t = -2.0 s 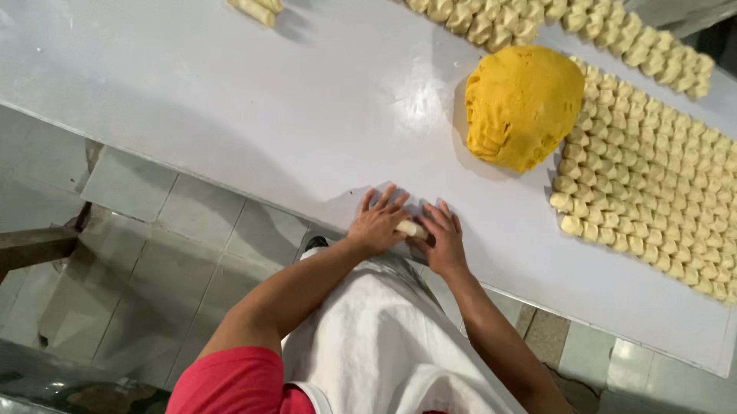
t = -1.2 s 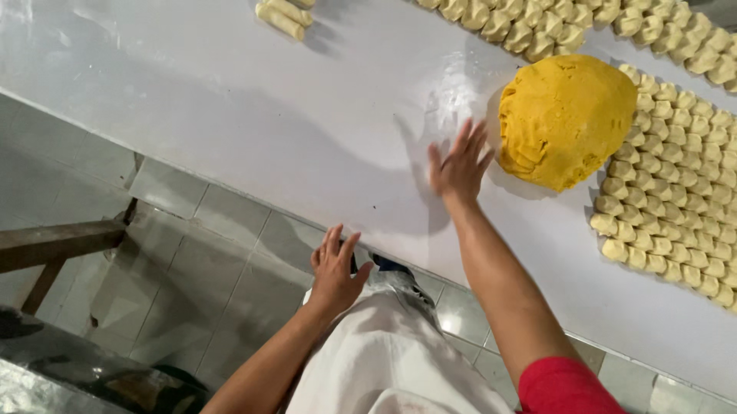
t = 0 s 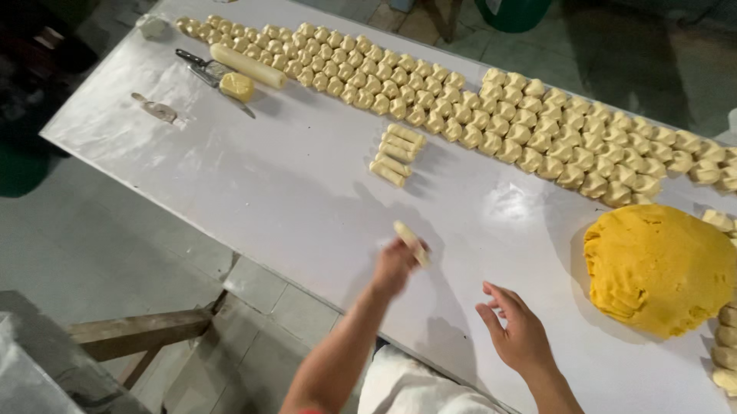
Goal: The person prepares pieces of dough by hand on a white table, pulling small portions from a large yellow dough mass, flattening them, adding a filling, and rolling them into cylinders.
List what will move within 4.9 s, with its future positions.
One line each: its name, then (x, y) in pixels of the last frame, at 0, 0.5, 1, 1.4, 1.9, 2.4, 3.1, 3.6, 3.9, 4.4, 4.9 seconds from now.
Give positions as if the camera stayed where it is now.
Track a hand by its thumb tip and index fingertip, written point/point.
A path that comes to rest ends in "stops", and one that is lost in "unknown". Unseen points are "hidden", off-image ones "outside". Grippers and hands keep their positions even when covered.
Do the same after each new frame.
pale dough piece: (411, 243) (377, 177) stops
pale dough piece: hidden hidden (727, 234) outside (539, 371) (528, 362) (546, 362) (554, 369) (554, 369) (551, 371) (551, 374)
pinch of yellow filling: hidden hidden hidden hidden hidden hidden hidden hidden (679, 328) (563, 358) (556, 367)
left hand: (412, 243)/(419, 242) (393, 256)/(392, 249) (458, 326)/(454, 314) (460, 344)/(457, 333) (512, 398)/(528, 376) outside/(541, 374) outside/(538, 394) (495, 395)/(493, 376) (505, 392)/(503, 372) (534, 367)/(551, 346) (525, 373)/(538, 358)
right hand: (478, 307)/(485, 285) (618, 369)/(623, 365) (728, 245)/(729, 226) outside (537, 361)/(556, 364) (518, 321)/(540, 293) outside/(535, 402) (696, 319)/(715, 307) (687, 327)/(692, 321) (562, 364)/(566, 354) (639, 363)/(646, 363)

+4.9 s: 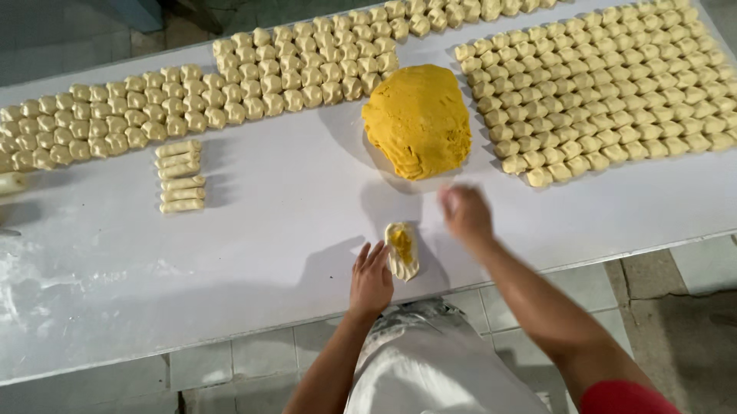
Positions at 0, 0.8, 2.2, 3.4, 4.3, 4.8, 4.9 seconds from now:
pale dough piece: (402, 251) (405, 234) (404, 240) (413, 255) (418, 261) (412, 260) (396, 255)
pinch of yellow filling: (401, 243) (403, 231) (405, 234) (414, 254) hidden hidden hidden
left hand: (384, 265)/(387, 247) (379, 266)/(377, 246) (405, 259)/(395, 234) (412, 248)/(408, 235) (419, 269)/(407, 246) (384, 289)/(365, 266) (369, 300)/(345, 280)
right hand: (439, 197)/(444, 193) (404, 250)/(406, 224) (411, 246)/(414, 222) (418, 248)/(413, 230) (429, 266)/(421, 245) (416, 295)/(409, 263) (387, 277)/(384, 240)

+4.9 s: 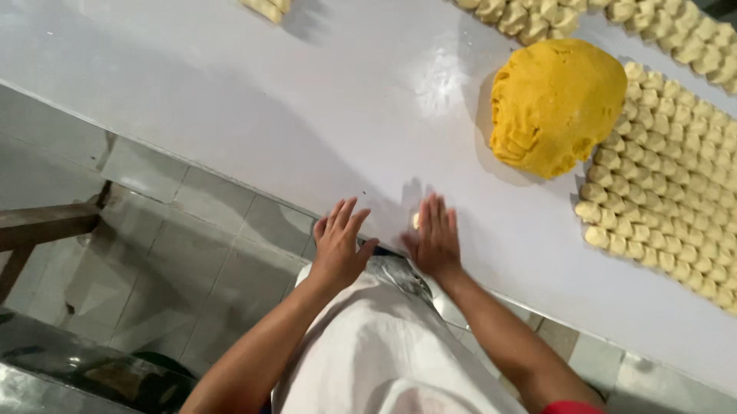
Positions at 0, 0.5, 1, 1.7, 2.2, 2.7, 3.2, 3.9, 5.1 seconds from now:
pale dough piece: (426, 221) (419, 205) (393, 184) outside stops
pale dough piece: (588, 212) (588, 212) (588, 212) (583, 205) (580, 201) (494, 209) (434, 204) (439, 205) (451, 203)
left hand: (374, 242)/(366, 209) (357, 224)/(347, 200) (365, 197)/(368, 178) (291, 52)/(291, 50) (370, 213)/(368, 203) (417, 205)/(420, 195) (428, 246)/(445, 215) (423, 236)/(432, 225) (418, 219)/(420, 207)
right hand: (401, 233)/(425, 199) (376, 226)/(409, 189) (385, 190)/(391, 170) (501, 213)/(506, 211) (585, 199)/(581, 194) (499, 208)/(502, 204) (427, 172)/(447, 144) (446, 212)/(446, 202) (586, 162)/(587, 160)

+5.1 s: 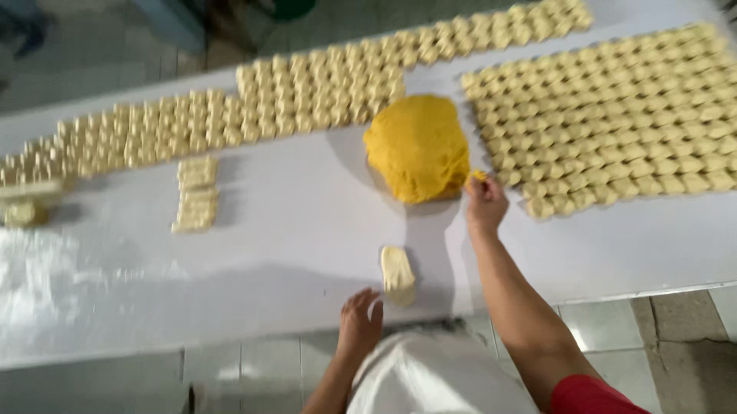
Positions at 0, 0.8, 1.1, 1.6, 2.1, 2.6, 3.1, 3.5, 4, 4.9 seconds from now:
pale dough piece: (397, 274) (397, 274) (389, 285) (390, 280) (385, 273) (392, 287) (394, 294) (385, 290) (391, 309) (362, 290)
pinch of yellow filling: (478, 176) (400, 266) (391, 278) (391, 275) (387, 263) (397, 284) (402, 295) hidden hidden hidden
left hand: (379, 304)/(377, 292) (392, 291)/(393, 260) (379, 308)/(379, 275) (389, 302)/(371, 272) (397, 296)/(386, 268) (389, 278)/(383, 263) (394, 290)/(392, 278) (392, 288)/(385, 272) (403, 307)/(398, 295) (338, 339)/(310, 317)
right hand: (468, 180)/(470, 177) (409, 310)/(402, 297) (406, 302)/(405, 291) (401, 281)/(407, 250) (395, 287)/(397, 261) (399, 269)/(394, 254) (402, 283)/(400, 269) (410, 288)/(406, 271) (411, 293)/(401, 276) (376, 315)/(374, 274)

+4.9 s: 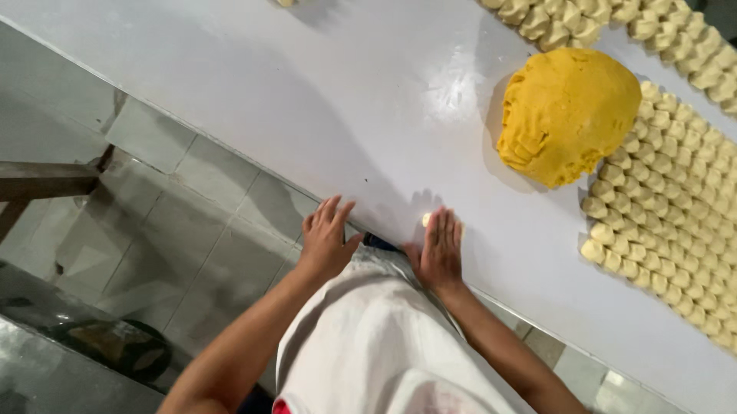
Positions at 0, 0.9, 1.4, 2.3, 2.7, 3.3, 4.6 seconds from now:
pale dough piece: (442, 224) (437, 186) (340, 123) outside stops
pale dough piece: (594, 208) (594, 208) (594, 208) (607, 201) (514, 213) (441, 211) (462, 214)
left hand: (361, 238)/(351, 200) (348, 255)/(330, 223) (354, 129)/(358, 126) (363, 160)/(354, 153) (427, 202)/(429, 195) (432, 252)/(448, 222) (414, 238)/(418, 224)
right hand: (408, 243)/(439, 211) (411, 181)/(446, 154) (380, 162)/(390, 142) (608, 211)/(603, 206) (525, 213)/(531, 212) (444, 173)/(467, 148) (616, 159)/(638, 152)

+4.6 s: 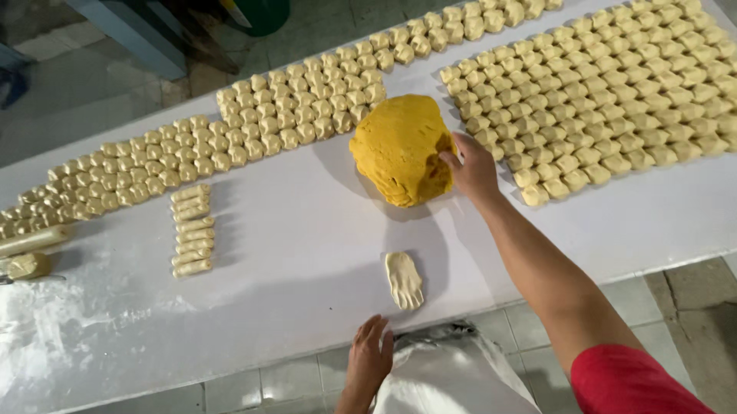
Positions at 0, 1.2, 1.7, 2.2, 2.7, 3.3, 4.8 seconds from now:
pinch of yellow filling: (446, 149) (400, 267) (398, 271) (399, 262) (405, 285) hidden hidden
left hand: (388, 333)/(384, 319) (397, 290)/(397, 264) (399, 300)/(380, 273) (407, 292)/(394, 265) (402, 279)/(395, 268) (404, 293)/(403, 278) (369, 292)/(364, 286)
right hand: (443, 160)/(450, 143) (405, 294)/(402, 279) (409, 289)/(418, 257) (409, 285)/(408, 263) (410, 273)/(408, 260) (417, 285)/(413, 273) (374, 282)/(368, 250)

